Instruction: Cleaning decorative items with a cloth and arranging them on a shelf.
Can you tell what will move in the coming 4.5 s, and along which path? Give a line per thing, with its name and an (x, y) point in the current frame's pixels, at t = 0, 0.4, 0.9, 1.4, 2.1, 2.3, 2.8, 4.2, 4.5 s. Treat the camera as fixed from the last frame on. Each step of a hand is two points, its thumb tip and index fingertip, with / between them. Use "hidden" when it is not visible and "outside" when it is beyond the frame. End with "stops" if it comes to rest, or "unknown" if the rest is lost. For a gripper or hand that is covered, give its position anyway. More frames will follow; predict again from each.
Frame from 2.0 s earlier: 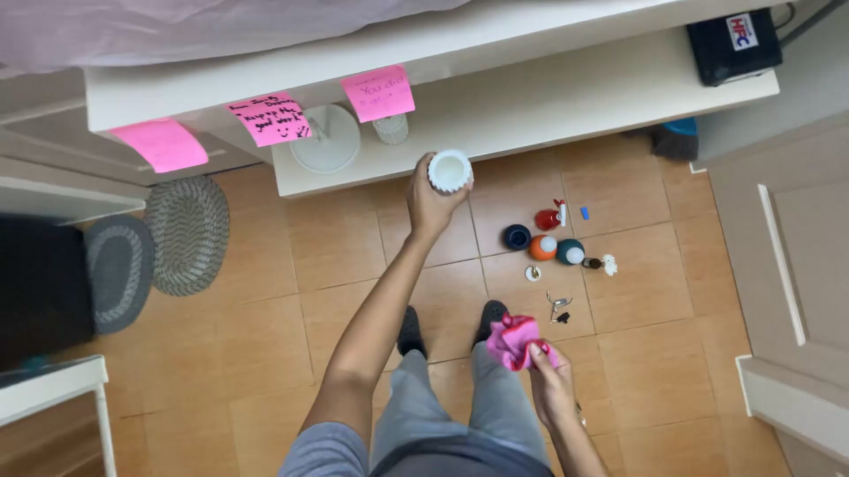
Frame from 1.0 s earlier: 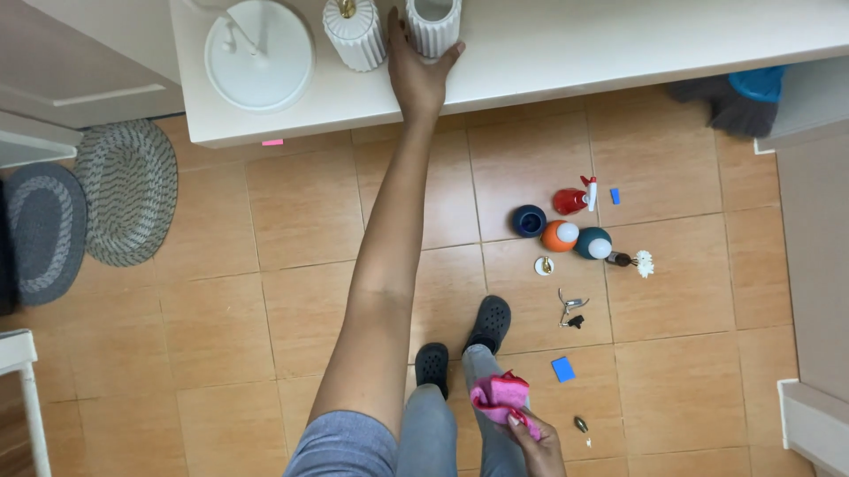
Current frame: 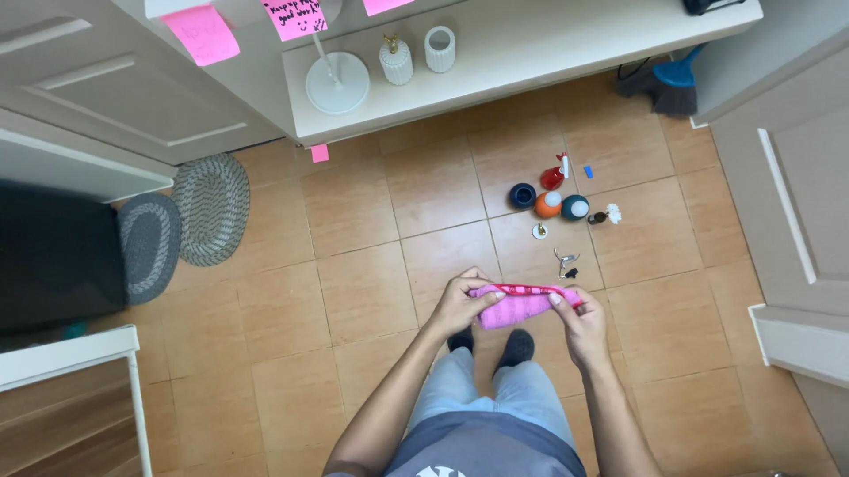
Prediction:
pink striped cloth: (520, 305) (555, 353) (585, 328) (599, 279) (566, 323) (575, 246) (635, 287) (577, 434) (512, 384)
left hand: (501, 296)/(505, 289) (546, 364)/(549, 340) (558, 319)/(546, 319) (592, 279)/(595, 244) (574, 254)/(586, 251) (545, 200)/(554, 204) (558, 247)/(559, 240) (564, 318)/(580, 268) (585, 293)/(583, 252)
right hand: (554, 296)/(551, 296) (585, 301)/(582, 302) (629, 294)/(629, 283) (604, 258)/(600, 247) (609, 294)/(617, 280) (661, 280)/(668, 262) (840, 267)/outside (636, 322)/(685, 271) (624, 282)/(615, 237)

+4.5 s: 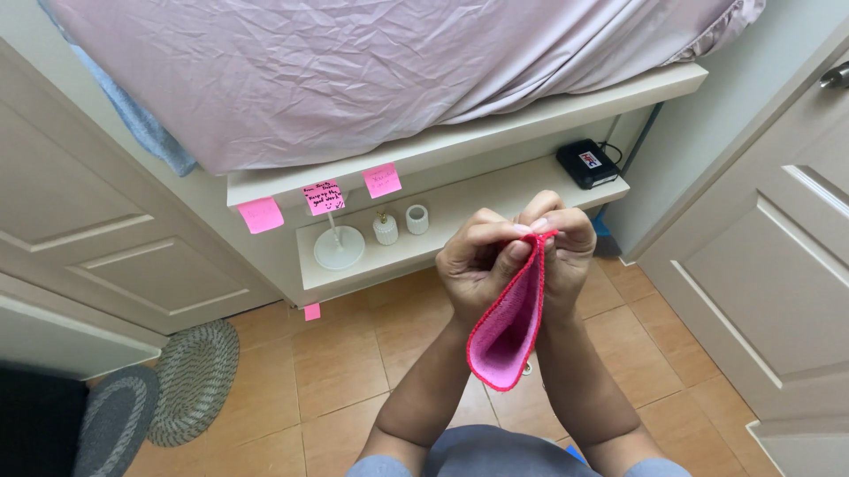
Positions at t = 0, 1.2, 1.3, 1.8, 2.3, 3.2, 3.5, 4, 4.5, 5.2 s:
pink striped cloth: (509, 318) (651, 362) (686, 377) (604, 329) (553, 251) (550, 297) (556, 322) (652, 374) (589, 394) (604, 399)
left hand: (528, 246)/(524, 234) (587, 296)/(583, 289) (607, 306)/(602, 299) (593, 303)/(580, 288) (503, 311)/(489, 291) (391, 324)/(386, 300) (485, 268)/(504, 246) (619, 290)/(616, 299) (560, 340)/(550, 342) (549, 367)/(534, 361)
right hand: (544, 243)/(537, 230) (740, 357)/(736, 339) (758, 351)/(759, 332) (608, 294)/(612, 282) (563, 191)/(567, 178) (649, 239)/(636, 233) (564, 244)/(543, 240) (599, 288)/(617, 265) (593, 376)/(560, 366) (638, 396)/(600, 383)

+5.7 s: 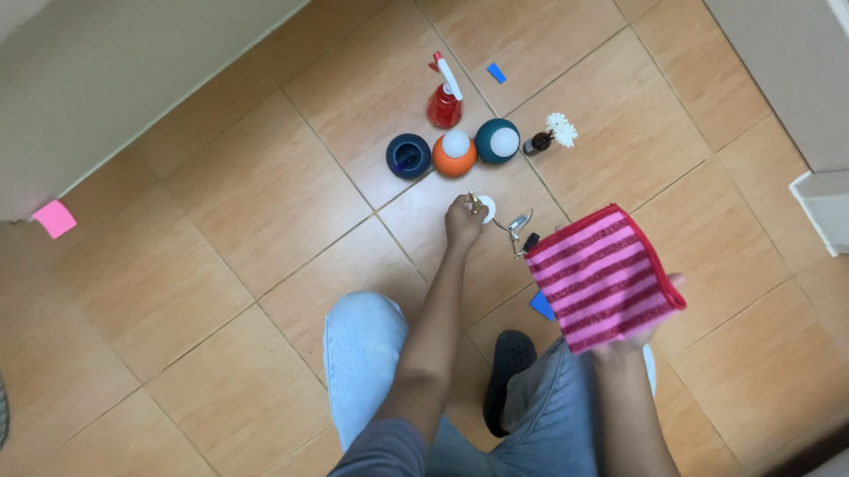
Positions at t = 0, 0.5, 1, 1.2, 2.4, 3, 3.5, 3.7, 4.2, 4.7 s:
pink striped cloth: (604, 278) (535, 318) hidden hidden hidden hidden hidden hidden hidden hidden
white lid with gold bird: (482, 208) (506, 440) hidden hidden hidden hidden hidden hidden hidden hidden
left hand: (487, 208)/(478, 201) (538, 415)/(513, 365) unknown
right hand: (677, 278)/(610, 241) (544, 315)/(514, 297) unknown

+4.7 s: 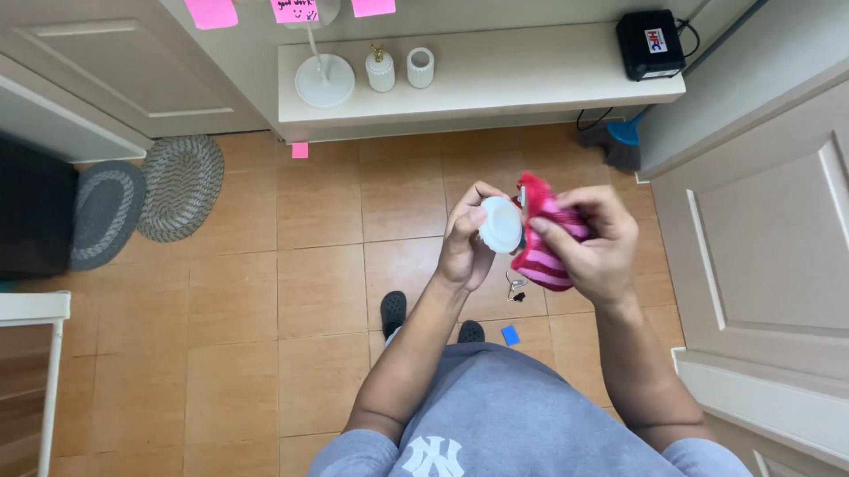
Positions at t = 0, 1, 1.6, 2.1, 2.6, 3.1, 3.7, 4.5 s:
pink striped cloth: (548, 236) (404, 179) (351, 202) (424, 221) (490, 293) (485, 239) (420, 201) (446, 200)
white lid with gold bird: (500, 224) (379, 166) (380, 146) (405, 187) (462, 248) (459, 188) (391, 163) (422, 198)
left hand: (478, 209)/(500, 197) (382, 165)/(384, 147) (349, 151)/(381, 138) (381, 146)/(427, 158) (476, 215)/(491, 161) (450, 184)/(463, 163) (391, 167)/(405, 136) (409, 177)/(436, 168)
right hand: (536, 222)/(553, 196) (396, 199)/(385, 160) (347, 206)/(363, 159) (416, 227)/(433, 202) (480, 244)/(479, 212) (500, 225)/(512, 196) (413, 160)/(428, 153) (443, 162)/(437, 162)

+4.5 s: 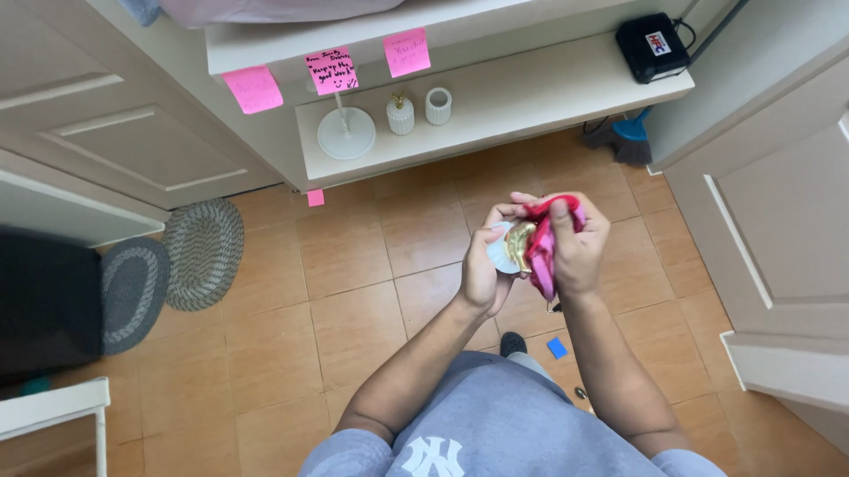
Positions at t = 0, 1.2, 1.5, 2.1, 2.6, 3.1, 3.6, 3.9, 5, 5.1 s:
white ribbed ceramic jar: (438, 106) (438, 106) (438, 106) (438, 106) (450, 129) (449, 129) (448, 125) stops
pink striped cloth: (547, 248) (559, 219) (514, 212) (491, 138) (473, 133) stops
white lid with gold bird: (511, 246) (515, 213) (477, 186) (471, 113) (450, 116) (451, 118) (450, 113) stops
left hand: (496, 227)/(520, 215) (544, 221)/(511, 202) (492, 192)/(467, 171) (468, 132)/(455, 110) (460, 128)/(434, 113) (460, 129)/(440, 111) (460, 125)/(437, 107) stops
right hand: (541, 212)/(527, 210) (533, 188)/(528, 182) (485, 201)/(480, 170) (471, 121)/(474, 108) (450, 121)/(452, 106) (452, 126)/(454, 111) (455, 124)/(454, 106) stops

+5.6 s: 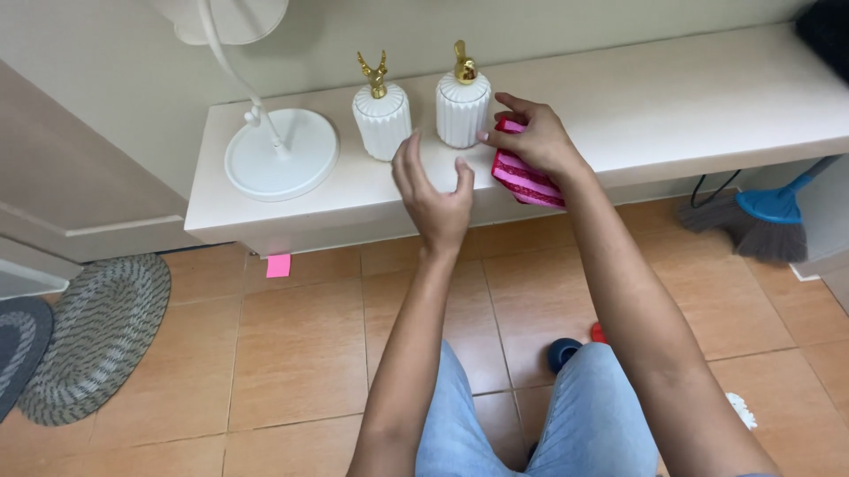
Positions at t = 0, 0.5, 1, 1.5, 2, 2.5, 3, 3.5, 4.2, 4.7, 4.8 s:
white ribbed ceramic jar: (462, 115) (477, 131) (472, 133) (471, 134) (470, 133) (459, 118) (459, 118) (459, 118) hidden hidden hidden
pink striped cloth: (524, 172) (518, 178) (515, 180) (515, 184) (513, 184) (527, 194) (620, 306) (726, 384) (716, 335) stops
white lid with gold bird: (463, 80) (481, 97) (475, 100) (474, 102) (472, 102) (464, 92) (464, 92) hidden hidden hidden hidden
white jar with gold deer lid: (382, 121) (407, 130) (409, 132) (407, 135) (405, 133) (395, 117) (395, 117) (395, 117) hidden hidden hidden
left hand: (459, 161)/(408, 133) (433, 153)/(385, 112) (435, 155)/(387, 116) (434, 158)/(387, 117) (434, 156)/(387, 116) (475, 234)/(455, 214) (603, 281)/(599, 278) (701, 329)/(688, 313) (586, 343)/(570, 344) (602, 358)/(582, 347) (612, 363)/(574, 335)
right hand: (480, 135)/(499, 93) (469, 158)/(487, 109) (462, 164)/(484, 113) (462, 165)/(483, 112) (463, 164)/(485, 114) (542, 152)/(547, 121) (626, 310)/(641, 304) (809, 371)/(781, 358) (749, 336)/(710, 319) (740, 335)/(711, 321) (739, 333)/(713, 321)

